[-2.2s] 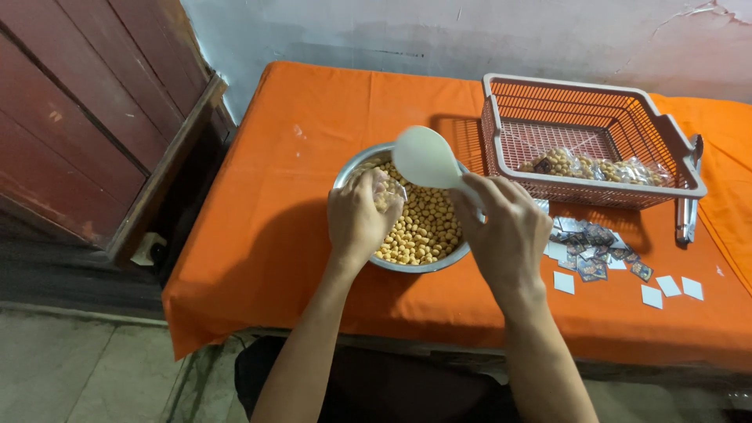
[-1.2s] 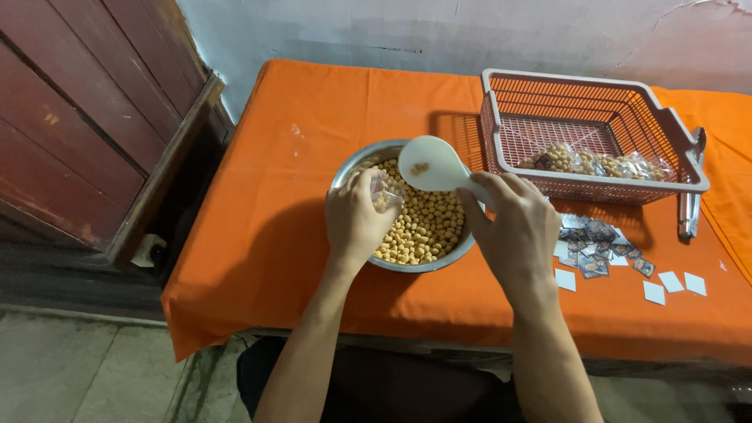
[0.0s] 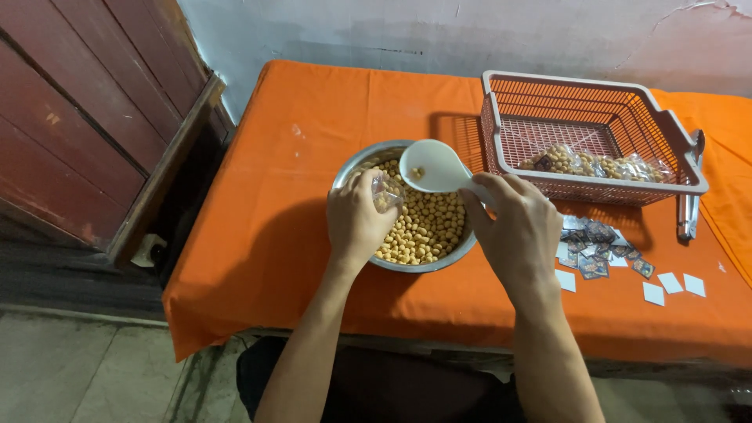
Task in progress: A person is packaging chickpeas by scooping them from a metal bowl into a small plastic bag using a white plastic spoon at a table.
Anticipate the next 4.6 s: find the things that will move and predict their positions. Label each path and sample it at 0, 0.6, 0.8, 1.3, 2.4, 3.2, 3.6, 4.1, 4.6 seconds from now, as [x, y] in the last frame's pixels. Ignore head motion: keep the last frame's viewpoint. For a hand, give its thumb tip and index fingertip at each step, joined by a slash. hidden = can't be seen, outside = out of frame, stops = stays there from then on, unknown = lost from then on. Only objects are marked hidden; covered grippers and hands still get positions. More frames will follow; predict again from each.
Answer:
white plastic spoon: [439, 170] [422, 228] [434, 200] [434, 171] [440, 185] [427, 213] [439, 197] [447, 191] [443, 178]
right hand: [462, 194]/[474, 179] [455, 228]/[451, 233] [459, 212]/[460, 209] [459, 198]/[470, 182] [463, 206]/[472, 194] [456, 216]/[459, 225] [460, 211]/[467, 205] [464, 211]/[476, 197] [464, 203]/[475, 188]

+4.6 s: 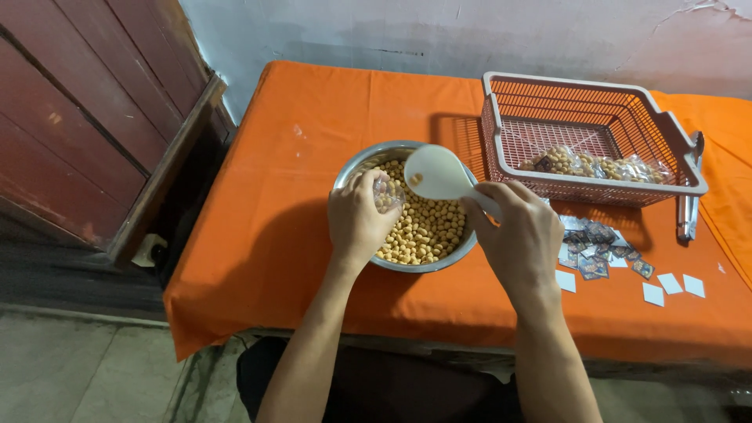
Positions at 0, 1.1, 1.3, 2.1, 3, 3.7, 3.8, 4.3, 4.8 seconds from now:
white plastic spoon: [443, 177] [443, 182] [430, 171] [427, 198] [437, 175] [428, 194] [429, 196] [433, 173] [424, 218]
right hand: [464, 203]/[475, 188] [467, 203]/[476, 190] [458, 198]/[461, 183] [446, 211]/[453, 203] [458, 204]/[466, 189] [449, 208]/[453, 207] [453, 210]/[458, 204] [452, 201]/[465, 189] [447, 221]/[451, 224]

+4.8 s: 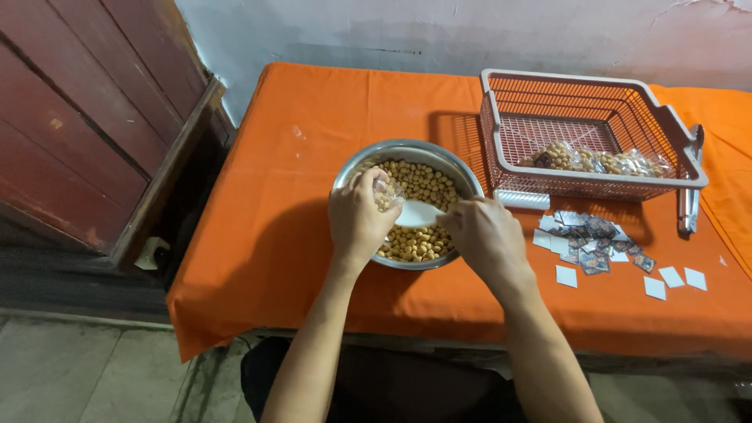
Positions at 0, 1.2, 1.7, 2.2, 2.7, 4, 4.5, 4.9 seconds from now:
white plastic spoon: [423, 215] [425, 215] [438, 185] [437, 163] [431, 193] [436, 193] [448, 190] [438, 170]
right hand: [446, 218]/[451, 221] [450, 215]/[454, 217] [458, 204]/[469, 195] [453, 198]/[464, 189] [450, 206]/[457, 201] [454, 210]/[463, 204] [464, 210]/[475, 197] [458, 200]/[468, 185]

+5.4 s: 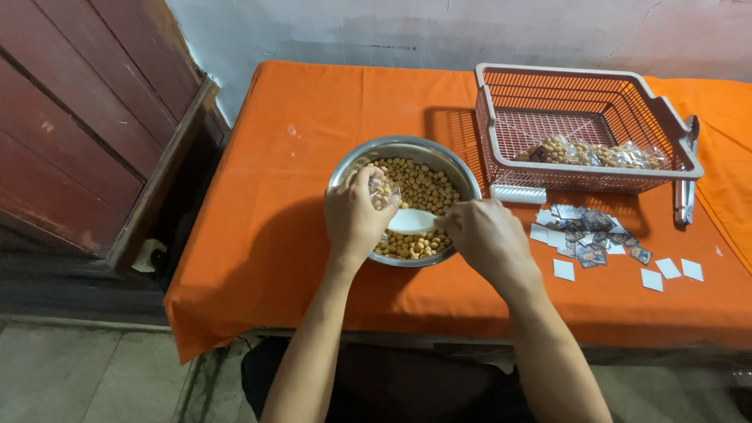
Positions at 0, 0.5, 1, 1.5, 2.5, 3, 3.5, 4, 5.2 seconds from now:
white plastic spoon: [418, 222] [434, 176] [436, 185] [431, 187] [425, 191] [427, 166] [424, 202] [432, 177] [433, 191]
right hand: [447, 224]/[449, 227] [456, 195]/[467, 184] [453, 204]/[460, 200] [452, 200]/[459, 195] [443, 202]/[450, 199] [446, 192]/[455, 177] [448, 208]/[450, 211] [453, 195]/[464, 183] [454, 202]/[461, 200]

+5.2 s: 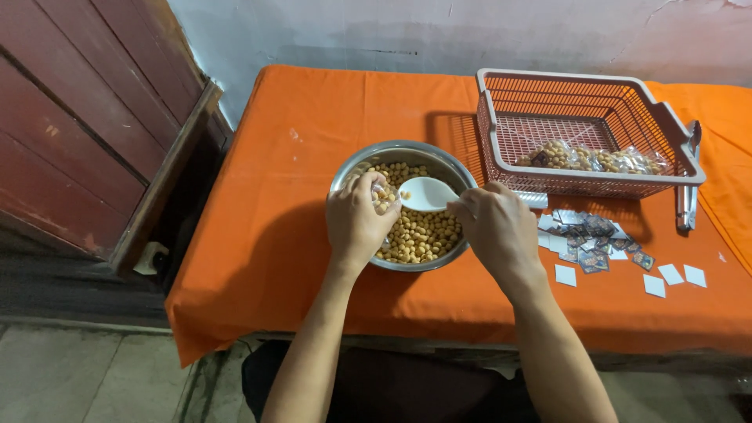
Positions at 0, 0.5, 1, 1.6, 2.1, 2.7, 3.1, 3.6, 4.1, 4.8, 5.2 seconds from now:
white plastic spoon: [434, 196] [432, 190] [418, 173] [426, 190] [433, 182] [436, 196] [450, 192] [444, 187] [437, 200] [427, 209] [439, 195]
right hand: [454, 207]/[461, 205] [457, 204]/[459, 198] [439, 200]/[449, 187] [447, 203]/[454, 199] [456, 202]/[469, 190] [456, 209]/[467, 207] [463, 208]/[478, 198] [462, 208]/[475, 195] [456, 210]/[460, 207] [449, 214]/[455, 214] [460, 209]/[467, 205]

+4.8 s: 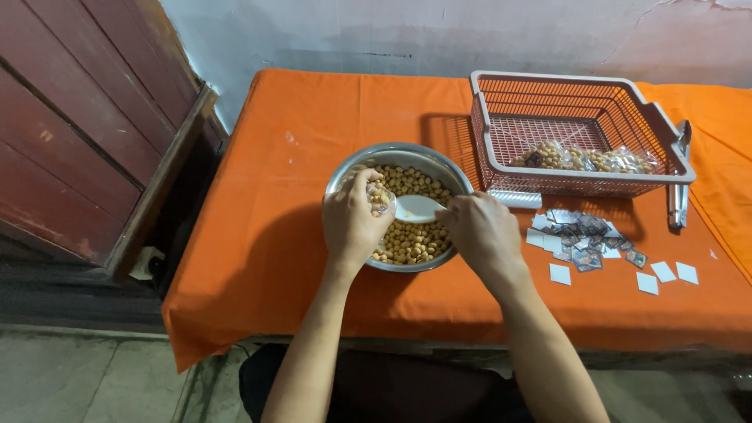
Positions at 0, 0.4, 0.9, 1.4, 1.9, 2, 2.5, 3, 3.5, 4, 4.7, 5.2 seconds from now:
white plastic spoon: [422, 209] [433, 195] [414, 172] [420, 197] [425, 204] [422, 199] [431, 180] [428, 197] [425, 199] [436, 190] [418, 176] [421, 204]
right hand: [444, 214]/[450, 214] [454, 209]/[461, 205] [440, 199]/[445, 188] [440, 206]/[447, 209] [443, 212]/[451, 210] [437, 206]/[446, 205] [449, 199]/[462, 190] [446, 212]/[452, 208] [447, 213]/[452, 210] [450, 208]/[462, 198] [437, 202]/[446, 189] [436, 209]/[441, 214]

